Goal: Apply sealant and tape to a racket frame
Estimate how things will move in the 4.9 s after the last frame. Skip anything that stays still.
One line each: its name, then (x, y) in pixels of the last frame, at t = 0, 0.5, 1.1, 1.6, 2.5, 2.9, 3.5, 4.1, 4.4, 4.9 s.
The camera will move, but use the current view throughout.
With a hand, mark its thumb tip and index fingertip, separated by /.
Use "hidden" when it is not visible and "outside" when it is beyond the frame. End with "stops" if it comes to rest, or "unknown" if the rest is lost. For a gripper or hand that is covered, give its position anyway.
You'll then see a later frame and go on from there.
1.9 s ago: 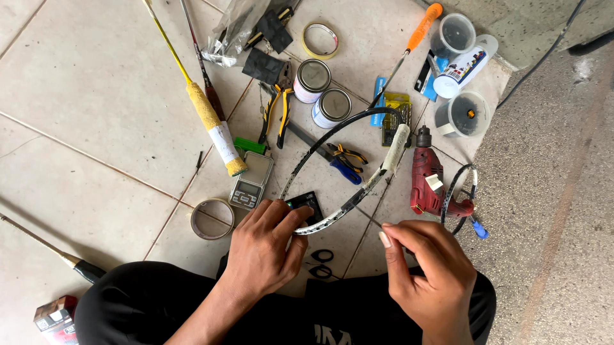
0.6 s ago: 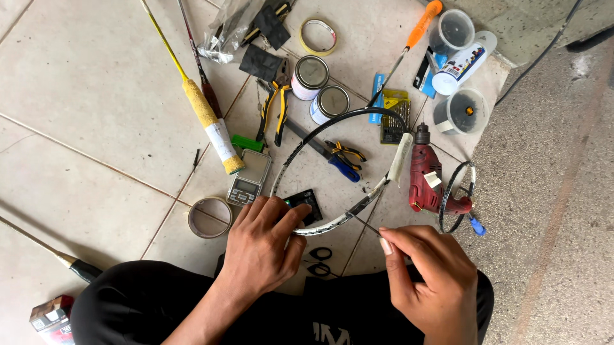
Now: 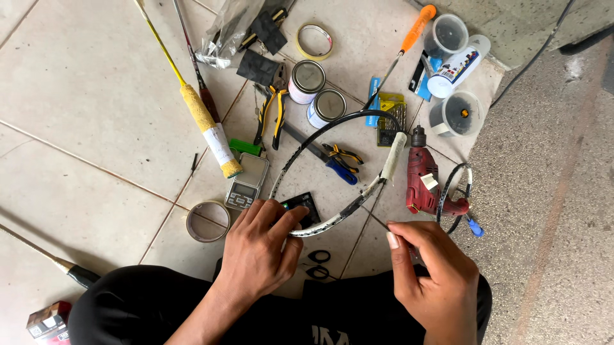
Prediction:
thin metal applicator tool: (381, 223) (367, 231) (377, 238) (371, 236) (371, 218) (368, 222) (374, 222) (374, 222) (364, 228) (366, 222)
right hand: (396, 234)/(391, 228) (380, 239)/(372, 233) (393, 248)/(384, 242) (383, 246)/(377, 240) (384, 228)/(378, 222) (378, 230)/(373, 226) (388, 231)/(383, 224) (389, 229)/(383, 225) (376, 237)/(372, 232) (375, 233)/(373, 228)

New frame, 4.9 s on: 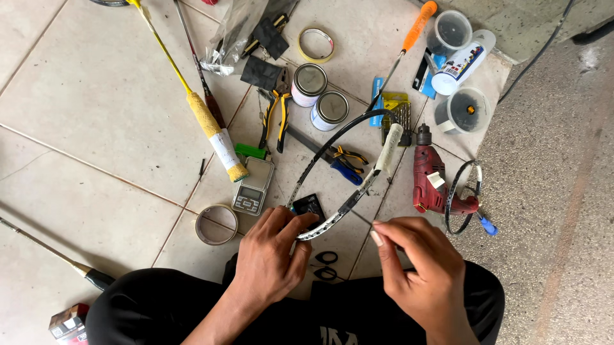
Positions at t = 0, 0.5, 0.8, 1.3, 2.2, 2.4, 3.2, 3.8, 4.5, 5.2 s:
badminton racket with orange grip: (369, 113) (373, 113) (376, 113) (377, 113) (370, 114) (370, 113) (371, 115) (372, 115) (372, 115) (341, 107)
thin metal applicator tool: (368, 222) (363, 215) (367, 209) (351, 201) (364, 221) (366, 227) (383, 225) (381, 222) (385, 217) (335, 216)
left hand: (301, 237)/(316, 219) (314, 240)/(323, 226) (317, 240)/(332, 232) (324, 246)/(340, 239) (308, 239)/(320, 227) (305, 239)/(320, 225) (308, 239)/(321, 224) (309, 239)/(321, 224) (309, 239)/(322, 225) (262, 213)/(277, 192)
right hand: (377, 233)/(375, 228) (372, 222)/(371, 217) (374, 214)/(374, 213) (353, 208)/(357, 207) (376, 230)/(373, 224) (381, 236)/(379, 233) (396, 235)/(392, 231) (396, 231)/(389, 228) (396, 226)/(393, 223) (346, 221)/(343, 216)

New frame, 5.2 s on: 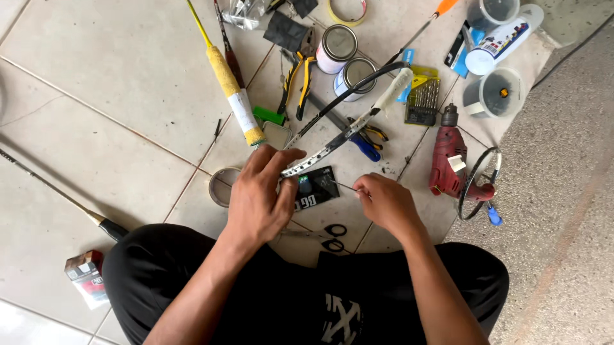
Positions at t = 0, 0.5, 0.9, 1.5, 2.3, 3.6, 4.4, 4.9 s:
badminton racket with orange grip: (384, 69) (398, 64) (392, 61) (372, 99) (435, 326) (413, 303) (446, 280) (420, 241)
thin metal applicator tool: (353, 189) (341, 189) (372, 198) stops
yellow tape roll: (346, 8) (346, 8) (346, 8) (346, 8) (346, 8) (346, 8) (346, 8) (362, 0)
left hand: (287, 176)/(303, 156) (298, 172)/(315, 166) (244, 163)/(255, 158) (159, 178)/(169, 162) (320, 222)/(332, 220) (258, 196)/(214, 154) (264, 121)/(282, 102) outside
right hand: (363, 195)/(360, 190) (350, 198)/(350, 194) (365, 176)/(370, 172) (421, 156)/(424, 151) (408, 304)/(400, 283) (397, 299)/(390, 282) (428, 278)/(416, 267) unknown

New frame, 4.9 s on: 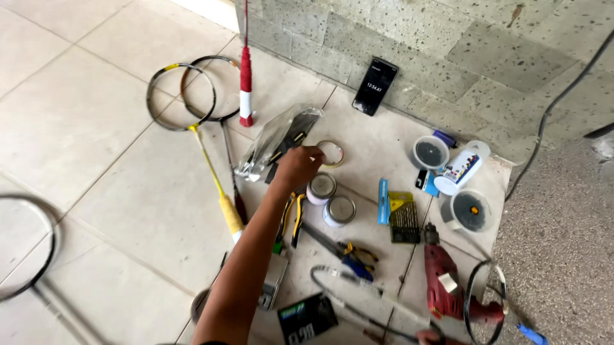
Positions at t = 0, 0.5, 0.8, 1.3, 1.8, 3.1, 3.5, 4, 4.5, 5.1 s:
badminton racket with orange grip: outside (395, 332) outside outside (445, 313) (402, 225) stops
yellow tape roll: (329, 153) (330, 144) (300, 223) (288, 259) (254, 240) (273, 242) (305, 248) (362, 316) (356, 324) (342, 336)
left hand: (321, 161)/(323, 158) (335, 160)/(330, 158) (304, 253)/(302, 252) (277, 275)/(281, 281) (240, 253)/(246, 255) (265, 244)/(270, 249) (294, 272)/(297, 269) outside/(348, 321) (331, 334)/(339, 321) (322, 325)/(323, 308)

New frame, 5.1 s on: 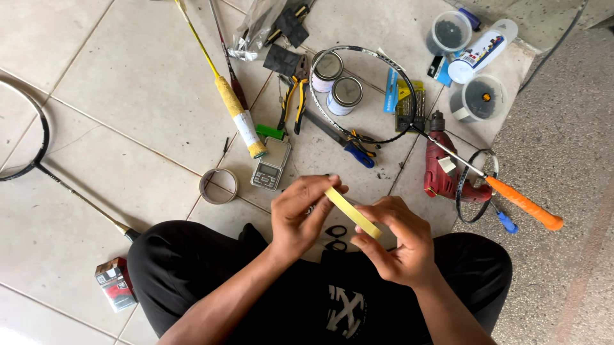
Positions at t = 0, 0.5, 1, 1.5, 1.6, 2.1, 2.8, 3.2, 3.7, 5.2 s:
yellow tape roll: (352, 213) (345, 204) (333, 215) (345, 210) (346, 210) (345, 226) (341, 207) (343, 217) (339, 215) (332, 224)
left hand: (335, 196)/(337, 180) (339, 200)/(332, 169) (328, 191)/(337, 177) (336, 197)/(350, 180) (327, 223)/(340, 170) (352, 257)/(352, 192) (339, 253)/(334, 166) (348, 244)/(341, 186) (343, 261)/(343, 176) (323, 262)/(352, 194)
right hand: (357, 234)/(356, 214) (356, 230)/(352, 221) (345, 250)/(330, 232) (346, 239)/(339, 207) (350, 232)/(345, 200) (362, 235)/(351, 202) (352, 237)/(346, 225) (353, 246)/(348, 226) (352, 253)/(341, 222) (341, 260)/(331, 239)

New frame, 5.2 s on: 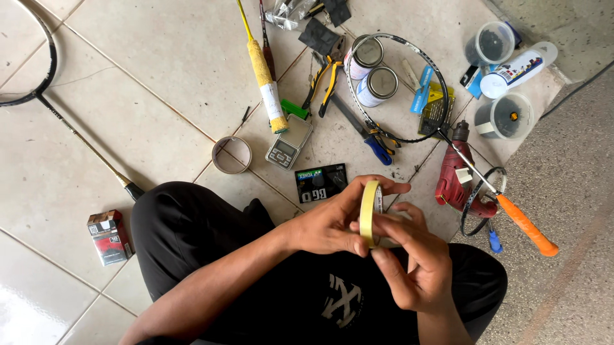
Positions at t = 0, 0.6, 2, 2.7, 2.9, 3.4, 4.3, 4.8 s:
left hand: (361, 250)/(391, 187) (381, 235)/(389, 174) (381, 253)/(388, 168) (380, 263)/(396, 180) (376, 257)/(390, 179) (369, 239)/(390, 179) (356, 186)/(374, 179) (361, 189)/(361, 192)
right hand: (377, 251)/(368, 228) (384, 240)/(373, 230) (395, 234)/(386, 221) (391, 244)/(382, 225) (389, 248)/(377, 224) (377, 247)/(370, 226) (374, 235)/(374, 238) (376, 229)/(386, 246)

